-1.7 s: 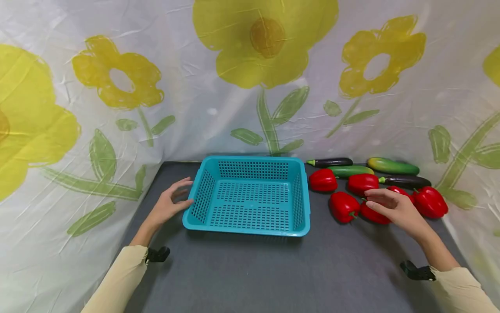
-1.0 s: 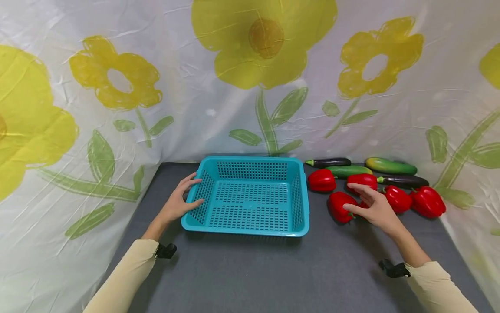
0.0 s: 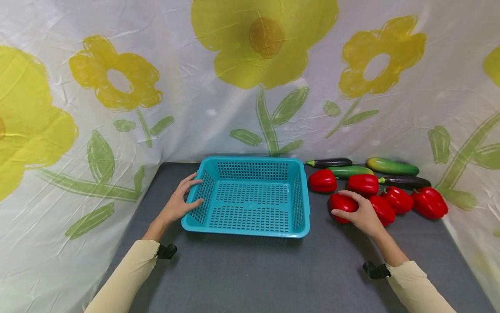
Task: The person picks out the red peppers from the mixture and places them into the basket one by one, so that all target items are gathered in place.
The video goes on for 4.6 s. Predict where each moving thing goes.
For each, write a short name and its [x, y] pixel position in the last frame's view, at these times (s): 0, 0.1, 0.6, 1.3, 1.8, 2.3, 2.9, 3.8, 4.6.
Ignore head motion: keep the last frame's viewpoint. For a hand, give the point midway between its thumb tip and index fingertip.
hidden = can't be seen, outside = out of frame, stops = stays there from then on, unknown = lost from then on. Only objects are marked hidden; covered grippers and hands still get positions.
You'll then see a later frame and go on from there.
red bell pepper: [342, 208] [342, 208] [343, 208] [341, 205] [338, 202] [336, 199] stops
right hand: [329, 200] [329, 200] [329, 201] [330, 199] [331, 196] [329, 195] [330, 197] [331, 198] [332, 189]

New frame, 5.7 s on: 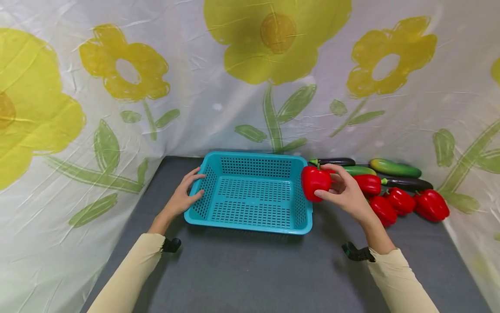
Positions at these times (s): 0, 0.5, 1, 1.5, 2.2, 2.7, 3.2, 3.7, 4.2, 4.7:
red bell pepper: [316, 183] [299, 176] [286, 168] [272, 164] [252, 166] [243, 172] [239, 179] stops
right hand: [313, 179] [296, 171] [285, 163] [271, 158] [250, 160] [240, 166] [236, 174] [235, 175] [235, 177] [238, 171]

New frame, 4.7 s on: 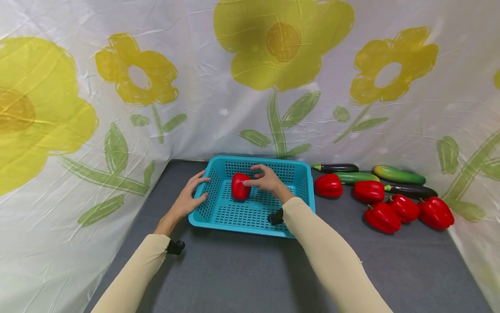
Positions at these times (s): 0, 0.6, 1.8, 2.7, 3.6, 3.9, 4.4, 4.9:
right hand: [242, 175] [252, 172] [287, 171] [324, 172] [331, 177] [328, 178] [324, 177] [323, 177]

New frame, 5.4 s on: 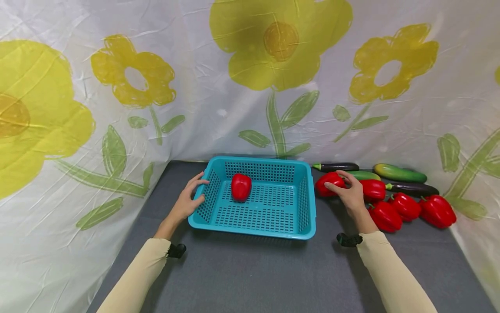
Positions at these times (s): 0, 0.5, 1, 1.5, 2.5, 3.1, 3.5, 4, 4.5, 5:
red bell pepper: [330, 184] [334, 182] [340, 184] [342, 190] [336, 183] [323, 173] [308, 165] [294, 165] [280, 167] [268, 172]
right hand: [325, 176] [329, 175] [334, 177] [337, 181] [331, 177] [320, 165] [306, 159] [293, 158] [279, 160] [265, 165]

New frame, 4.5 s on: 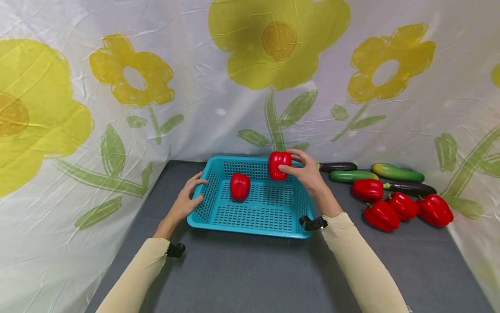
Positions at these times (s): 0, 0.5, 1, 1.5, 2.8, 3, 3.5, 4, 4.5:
red bell pepper: [279, 166] [266, 171] [263, 176] [262, 183] [260, 188] stops
right hand: [277, 159] [264, 164] [260, 169] [259, 176] [260, 178] [262, 176] [266, 168] [276, 169] [288, 174]

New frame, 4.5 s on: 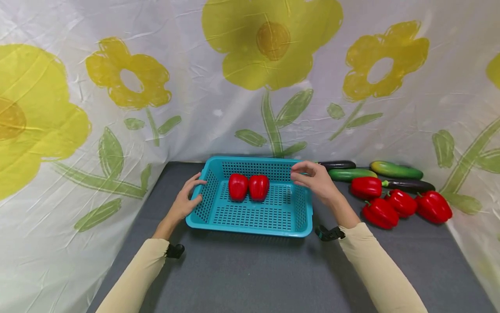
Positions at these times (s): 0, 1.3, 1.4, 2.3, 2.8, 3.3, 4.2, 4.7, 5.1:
right hand: [285, 173] [325, 183] [328, 185] [362, 188] [376, 192] [377, 202] [374, 208] stops

